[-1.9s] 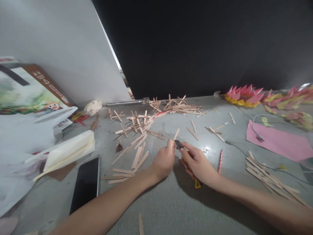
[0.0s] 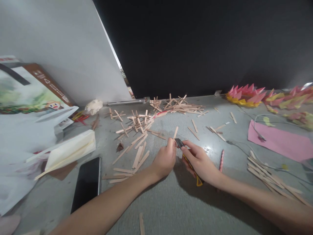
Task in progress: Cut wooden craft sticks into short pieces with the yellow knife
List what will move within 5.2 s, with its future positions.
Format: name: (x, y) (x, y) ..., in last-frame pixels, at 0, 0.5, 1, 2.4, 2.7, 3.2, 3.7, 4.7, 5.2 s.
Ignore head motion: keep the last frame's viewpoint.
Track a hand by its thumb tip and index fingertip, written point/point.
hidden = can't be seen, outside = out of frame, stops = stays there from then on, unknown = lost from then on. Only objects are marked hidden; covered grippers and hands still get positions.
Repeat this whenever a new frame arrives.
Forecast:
yellow and black utility knife: (190, 163) (190, 152) (190, 149) (191, 167) (191, 167) (193, 166) (197, 151) (187, 149) (186, 150)
wooden craft stick: (175, 134) (178, 135) (178, 136) (177, 135) (176, 136) (176, 136) (176, 136) (183, 139) (183, 139)
left hand: (175, 146)/(176, 148) (175, 145)/(175, 149) (175, 145)/(175, 149) (174, 149)/(176, 150) (174, 149)/(175, 150) (175, 148)/(176, 150) (176, 142)/(175, 151) (183, 150)/(183, 154) (182, 150)/(183, 154)
right hand: (181, 148)/(177, 150) (181, 147)/(182, 151) (183, 147)/(184, 152) (179, 149)/(182, 155) (179, 149)/(178, 152) (180, 147)/(182, 152) (186, 147)/(183, 148) (187, 149)/(182, 146) (189, 150)/(182, 147)

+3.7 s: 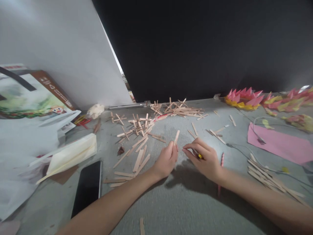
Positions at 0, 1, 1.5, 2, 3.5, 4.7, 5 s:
yellow and black utility knife: (197, 154) (187, 152) (186, 153) (192, 152) (198, 146) (201, 173) (201, 174)
wooden craft stick: (176, 139) (183, 142) (183, 142) (180, 139) (183, 147) (180, 139) (181, 139)
left hand: (177, 145)/(175, 154) (184, 153)/(184, 157) (183, 153)/(183, 157) (180, 146)/(178, 156) (183, 154)/(181, 160) (177, 147)/(177, 157) (178, 148)/(178, 157)
right hand: (186, 150)/(184, 151) (188, 152)/(183, 149) (190, 153)/(183, 150) (191, 149)/(184, 146) (185, 143)/(187, 146) (182, 149)/(189, 160) (182, 150)/(188, 160)

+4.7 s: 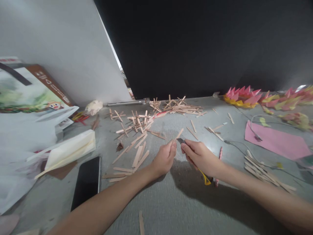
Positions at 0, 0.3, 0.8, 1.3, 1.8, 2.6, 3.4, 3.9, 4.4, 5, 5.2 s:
yellow and black utility knife: (199, 168) (199, 169) (197, 171) (196, 170) (197, 167) (197, 170) (194, 173) (195, 172) (194, 172) (198, 172) (198, 168)
wooden craft stick: (179, 135) (180, 136) (180, 137) (180, 136) (178, 136) (180, 137) (180, 137) (180, 138) (180, 138) (173, 135) (171, 133)
left hand: (176, 143)/(175, 153) (176, 144)/(176, 154) (176, 145)/(175, 154) (176, 145)/(175, 153) (176, 143)/(175, 153) (177, 145)/(175, 154) (177, 145)/(176, 154) (177, 147)/(176, 154) (177, 143)/(175, 154) (172, 141)/(171, 151) (169, 136)/(169, 148)

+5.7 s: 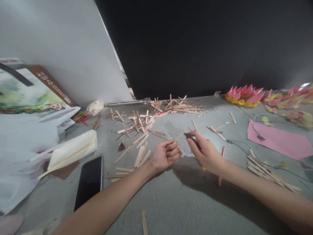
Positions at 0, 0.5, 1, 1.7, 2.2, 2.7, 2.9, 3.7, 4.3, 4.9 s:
yellow and black utility knife: (197, 145) (197, 144) (201, 160) (202, 169) (203, 172) (201, 175) (202, 176) (201, 175) (207, 167) (196, 223)
wooden craft stick: (179, 138) (183, 144) (178, 136) (181, 136) (183, 138) (183, 139) (183, 139) (182, 138) (185, 139) (172, 133)
left hand: (176, 141)/(167, 150) (182, 145)/(175, 154) (177, 142)/(176, 153) (179, 144)/(178, 154) (180, 146)/(181, 155) (180, 148)/(179, 156) (180, 149)/(178, 156) (180, 147)/(179, 155) (181, 149)/(181, 154) (172, 137)/(172, 148)
right hand: (186, 141)/(187, 143) (185, 141)/(189, 146) (187, 142)/(189, 150) (185, 147)/(188, 156) (185, 147)/(187, 156) (183, 146)/(186, 159) (183, 146)/(186, 158) (182, 146)/(185, 158) (185, 145)/(185, 152) (177, 198)/outside

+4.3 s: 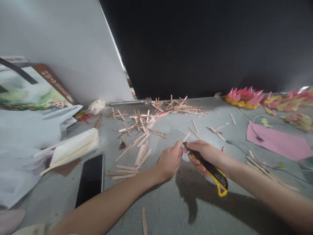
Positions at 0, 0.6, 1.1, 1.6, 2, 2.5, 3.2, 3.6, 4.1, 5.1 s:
yellow and black utility knife: (206, 166) (195, 214) (184, 182) (179, 165) (186, 139) stops
wooden craft stick: (185, 138) (173, 133) (173, 134) (170, 130) (178, 131) stops
left hand: (181, 148)/(181, 154) (173, 136)/(172, 147) (173, 136)/(173, 147) (170, 133)/(171, 141) (177, 135)/(176, 144) (175, 136)/(175, 147) (175, 135)/(176, 145) (175, 136)/(174, 147) (174, 136)/(174, 147) (176, 136)/(171, 147)
right hand: (186, 144)/(185, 151) (178, 191)/outside unknown

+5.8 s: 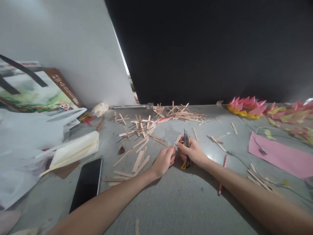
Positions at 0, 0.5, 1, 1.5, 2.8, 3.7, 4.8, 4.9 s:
yellow and black utility knife: (187, 149) (186, 149) (186, 149) (183, 158) (194, 138) (190, 141) (187, 142) (187, 143)
wooden craft stick: (177, 141) (178, 142) (165, 135) (165, 135) (164, 137) (171, 140) stops
thin wooden stick piece: hidden hidden hidden (193, 140) (189, 140) (176, 143) stops
left hand: (176, 145)/(171, 155) (176, 145)/(173, 158) (168, 140)/(168, 152) (168, 141)/(171, 145) (168, 142)/(169, 140) (174, 147)/(173, 138) (175, 150)/(175, 140) (175, 151)/(173, 141)
right hand: (176, 143)/(178, 147) (177, 143)/(179, 147) (176, 143)/(179, 144) (176, 144)/(175, 145) (189, 140)/(193, 143) (175, 142)/(183, 149) (178, 144)/(181, 149) (178, 145)/(180, 149)

